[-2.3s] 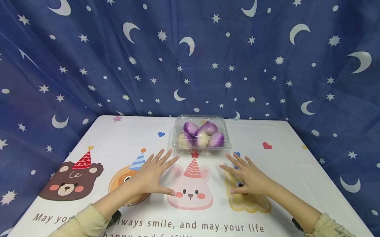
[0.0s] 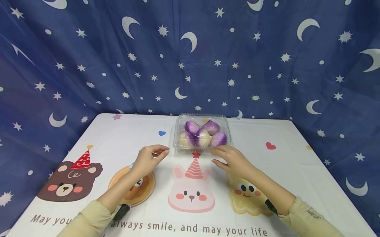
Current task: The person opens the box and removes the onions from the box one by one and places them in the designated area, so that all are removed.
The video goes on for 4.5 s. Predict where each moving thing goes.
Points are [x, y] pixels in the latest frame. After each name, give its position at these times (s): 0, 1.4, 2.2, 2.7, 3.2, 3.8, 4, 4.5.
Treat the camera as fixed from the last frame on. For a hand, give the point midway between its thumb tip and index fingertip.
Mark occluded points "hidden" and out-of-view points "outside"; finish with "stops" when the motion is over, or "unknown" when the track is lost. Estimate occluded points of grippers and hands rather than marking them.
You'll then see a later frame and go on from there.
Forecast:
left hand: [169, 150] [172, 142] [173, 144] [176, 142] [175, 143] stops
right hand: [209, 156] [175, 144] [174, 147] [176, 146] [174, 144] [183, 145] [187, 144] [205, 144]

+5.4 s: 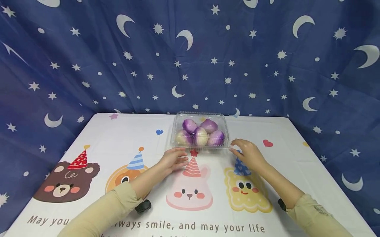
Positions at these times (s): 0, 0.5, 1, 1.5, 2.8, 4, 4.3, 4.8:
left hand: [185, 152] [202, 149] [210, 147] [213, 144] [212, 152] [182, 138] stops
right hand: [230, 148] [227, 147] [229, 145] [232, 145] [233, 123] [234, 117] stops

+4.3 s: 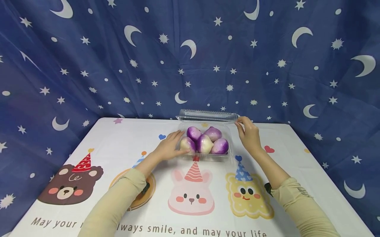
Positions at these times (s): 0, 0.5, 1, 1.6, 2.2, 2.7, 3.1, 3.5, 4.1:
clear plastic clamshell box: [205, 136] [205, 136] [204, 136] [203, 138] [202, 141] [203, 145] stops
right hand: [236, 122] [235, 122] [235, 118] [234, 103] [228, 114] unknown

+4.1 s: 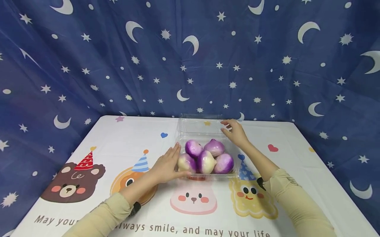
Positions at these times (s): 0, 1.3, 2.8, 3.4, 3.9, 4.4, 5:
white and purple onion: [205, 162] [205, 162] [206, 162] [208, 159] [211, 154] [216, 149] [225, 141]
right hand: [222, 126] [213, 150] [205, 160] [206, 157] [209, 152] [214, 145] [223, 139]

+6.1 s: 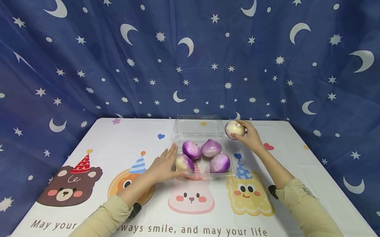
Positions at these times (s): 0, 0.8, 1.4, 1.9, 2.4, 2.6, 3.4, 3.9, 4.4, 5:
white and purple onion: [235, 130] [236, 134] [235, 137] stops
right hand: [234, 128] [236, 130] [234, 133] [234, 133] [235, 132] [236, 131] [230, 136] [223, 147] [219, 158] [219, 162]

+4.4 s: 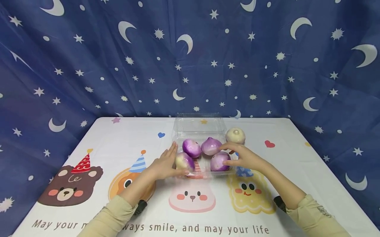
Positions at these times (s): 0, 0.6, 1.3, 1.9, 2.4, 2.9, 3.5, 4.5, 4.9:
purple onion: [220, 162] [221, 162] [221, 163] [219, 161] [219, 160] [220, 157] [223, 154] [237, 135] [241, 135]
right hand: [220, 156] [219, 160] [220, 163] [219, 159] [219, 157] [220, 155] [225, 146] [236, 135] [241, 134]

